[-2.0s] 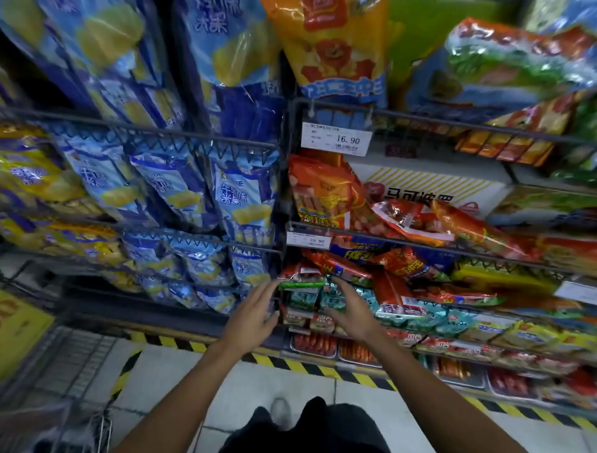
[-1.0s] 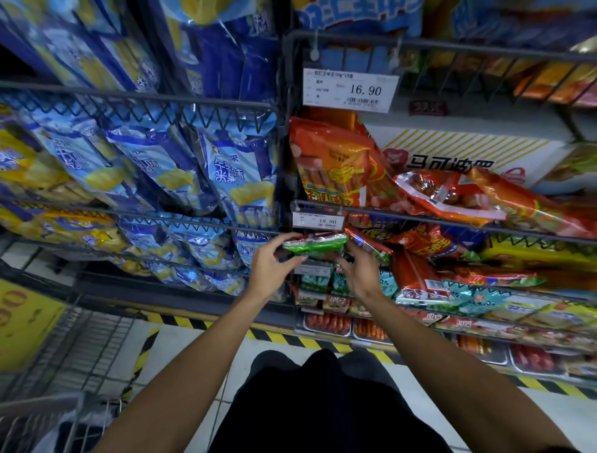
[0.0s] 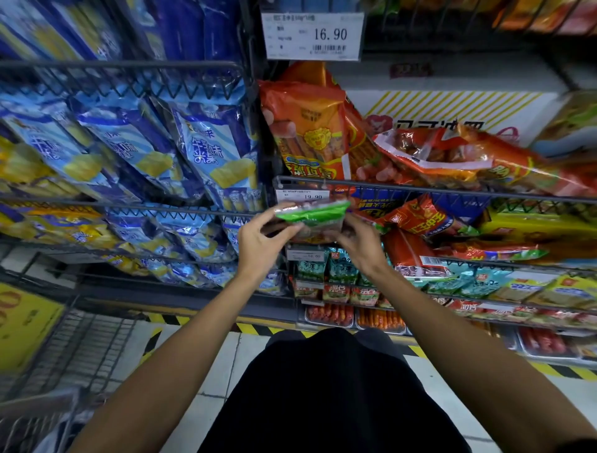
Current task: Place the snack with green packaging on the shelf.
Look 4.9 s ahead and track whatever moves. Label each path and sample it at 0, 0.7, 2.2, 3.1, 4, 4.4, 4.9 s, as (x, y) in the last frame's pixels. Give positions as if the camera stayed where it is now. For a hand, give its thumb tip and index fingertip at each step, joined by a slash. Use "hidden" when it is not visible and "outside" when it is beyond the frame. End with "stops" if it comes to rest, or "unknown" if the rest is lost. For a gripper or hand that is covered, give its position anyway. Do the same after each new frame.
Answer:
red sausage pack with green end: (313, 217) (306, 232) (309, 252) (283, 233) (320, 228) (320, 223) (315, 218)
red sausage pack with green end: (368, 220) (368, 220) (368, 220) (333, 219) (346, 208) (363, 219) (363, 219)
left hand: (300, 228)/(290, 211) (304, 252)/(296, 236) (305, 278)/(299, 253) (278, 254)/(272, 238) (303, 236)/(297, 218) (302, 232)/(299, 221) (298, 225)/(298, 221)
right hand: (325, 235)/(332, 224) (315, 248)/(326, 226) (312, 277)/(320, 246) (347, 225)/(344, 200) (368, 227)/(368, 201) (323, 235)/(329, 230) (330, 225)/(333, 228)

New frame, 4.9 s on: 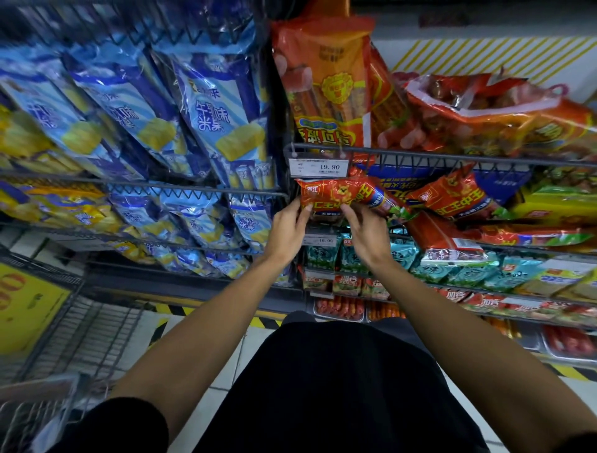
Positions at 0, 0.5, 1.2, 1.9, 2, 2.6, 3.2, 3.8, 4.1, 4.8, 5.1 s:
red sausage pack with green end: (382, 200) (382, 200) (382, 200) (363, 196) (363, 194) (369, 189) (371, 189) (371, 198) (372, 198) (382, 190) (386, 194)
left hand: (309, 204)/(310, 201) (300, 236)/(296, 206) (308, 229)/(301, 203) (330, 247)/(343, 210) (330, 249)/(342, 211) (331, 247)/(338, 202) (330, 245)/(339, 201) (346, 236)/(344, 198) (342, 246)/(351, 204) (368, 218)/(361, 199) (353, 217)/(356, 193)
right hand: (344, 204)/(347, 210) (340, 207)/(346, 222) (345, 204)/(346, 215) (363, 209)/(371, 181) (362, 205)/(370, 181) (383, 197)/(395, 183) (385, 210)/(399, 197) (380, 216)/(394, 201) (372, 213)/(391, 210) (384, 210)/(396, 183) (385, 210)/(397, 194)

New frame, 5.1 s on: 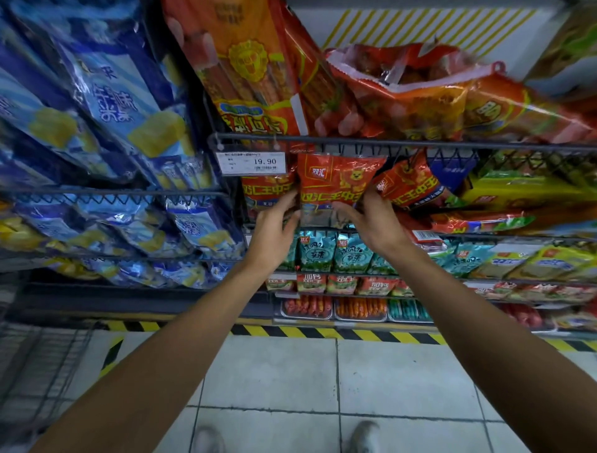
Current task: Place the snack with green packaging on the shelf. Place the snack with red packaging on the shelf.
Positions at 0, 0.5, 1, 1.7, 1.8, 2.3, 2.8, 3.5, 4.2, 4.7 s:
red sausage pack with green end: (334, 187) (330, 189) (320, 186) (331, 182) stops
red sausage pack with green end: (420, 232) (420, 232) (420, 232) (420, 232) (420, 232) (403, 235) (389, 209) (391, 203) (421, 221) (453, 231)
left hand: (300, 214)/(302, 188) (299, 233)/(300, 197) (286, 238)/(286, 194) (314, 258)/(320, 212) (339, 271)/(351, 223) (361, 266)/(386, 217) (378, 217)/(355, 206) (376, 215)/(365, 212) (374, 232)/(371, 233) (375, 280)/(332, 229)
right hand: (334, 204)/(346, 186) (334, 200)/(338, 193) (329, 185)/(339, 214) (348, 248)/(360, 216) (400, 270)/(397, 240) (427, 264)/(430, 226) (409, 226)/(416, 204) (403, 216)/(410, 213) (445, 285)/(438, 254) (485, 264)/(490, 224)

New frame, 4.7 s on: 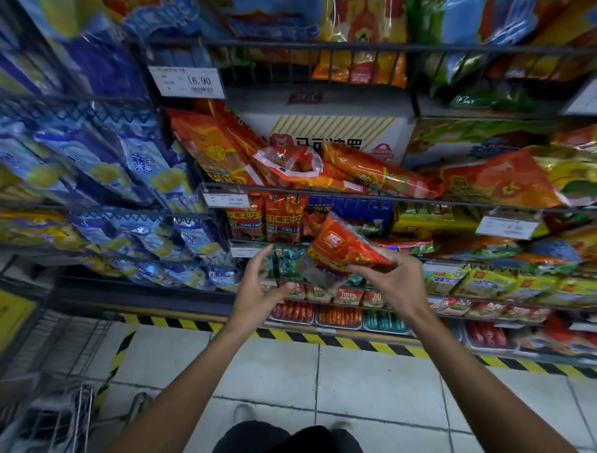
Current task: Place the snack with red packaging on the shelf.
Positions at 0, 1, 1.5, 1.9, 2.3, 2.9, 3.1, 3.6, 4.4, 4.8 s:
red sausage pack with green end: (340, 252) (300, 234) (308, 220) (330, 225) (327, 224) (320, 224) (322, 222) (318, 219) (329, 219) (330, 219)
red sausage pack with green end: (322, 222) (322, 222) (348, 222) (363, 223) (361, 219) stops
left hand: (293, 281)/(272, 247) (300, 251)/(293, 238) (307, 236)/(298, 224) (323, 235)/(321, 223) (320, 231)/(318, 219) (293, 243)/(297, 216) (296, 252)/(302, 222) (295, 257)/(297, 221) (319, 253)/(328, 221) (316, 255)/(326, 221)
right hand: (352, 274)/(362, 249) (341, 236)/(336, 216) (360, 217)/(353, 204) (372, 218)/(371, 203) (372, 219)/(376, 211) (330, 226)/(341, 235) (332, 224)/(344, 233) (327, 220)/(340, 237) (370, 231)/(377, 210) (371, 223)/(373, 215)

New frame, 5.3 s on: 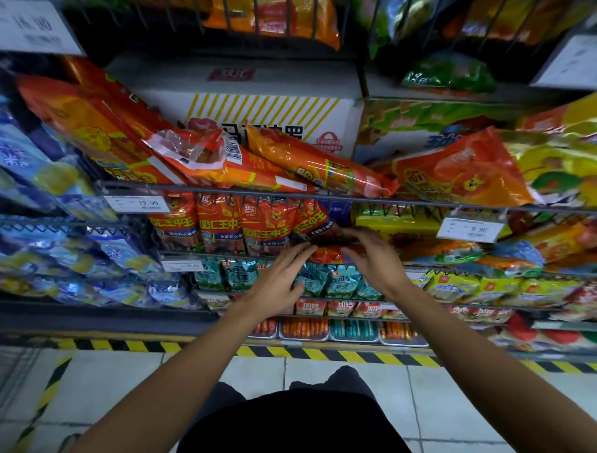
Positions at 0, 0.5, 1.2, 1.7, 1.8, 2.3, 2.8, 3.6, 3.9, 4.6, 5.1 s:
red sausage pack with green end: (347, 255) (328, 239) (320, 274) (324, 234) (323, 239) (318, 238) (313, 232) (303, 229) (308, 228) (317, 226) (317, 228)
red sausage pack with green end: (314, 220) (314, 220) (314, 220) (314, 220) (314, 220) (314, 220) (340, 226) (363, 231) (363, 228) (372, 228) (374, 230)
left hand: (305, 277)/(315, 242) (297, 277)/(287, 242) (305, 295)/(303, 273) (311, 251)/(305, 239) (309, 253)/(303, 244) (295, 249)/(281, 231) (305, 272)/(313, 236) (290, 272)/(303, 232) (296, 268)/(307, 229) (303, 257)/(319, 221) (297, 277)/(301, 241)
right hand: (343, 250)/(343, 229) (344, 252)/(348, 229) (325, 292)/(330, 269) (331, 251)/(338, 234) (328, 255)/(335, 238) (334, 254)/(338, 235) (353, 233)/(345, 221) (366, 255)/(366, 250) (352, 236)/(367, 225) (385, 235)/(395, 225) (350, 265)/(356, 245)

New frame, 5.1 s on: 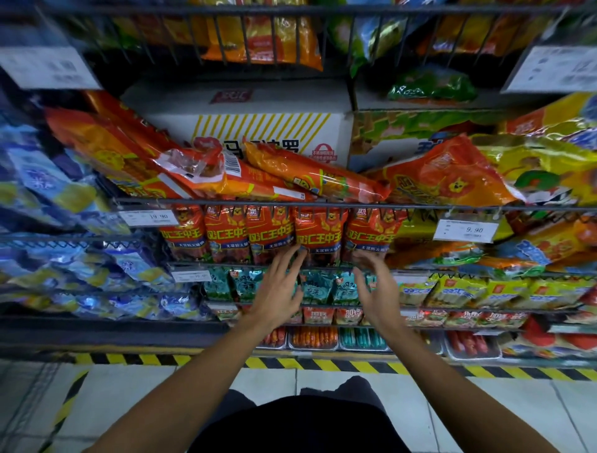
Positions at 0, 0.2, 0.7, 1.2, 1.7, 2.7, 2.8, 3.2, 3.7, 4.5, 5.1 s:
left hand: (301, 283)/(304, 249) (308, 276)/(295, 238) (309, 272)/(298, 233) (267, 265)/(249, 233) (267, 265)/(249, 228) (258, 265)/(251, 231) (259, 268)/(251, 231) (281, 258)/(284, 222) (293, 258)/(297, 225) (312, 256)/(302, 229) (333, 274)/(345, 241)
right hand: (351, 270)/(356, 250) (333, 250)/(342, 236) (333, 233)/(342, 251) (281, 244)/(292, 218) (286, 238)/(293, 253) (287, 236)/(293, 241) (286, 236)/(292, 243) (331, 262)/(339, 239) (383, 242)/(403, 235) (337, 244)/(338, 240) (386, 248)/(405, 237)

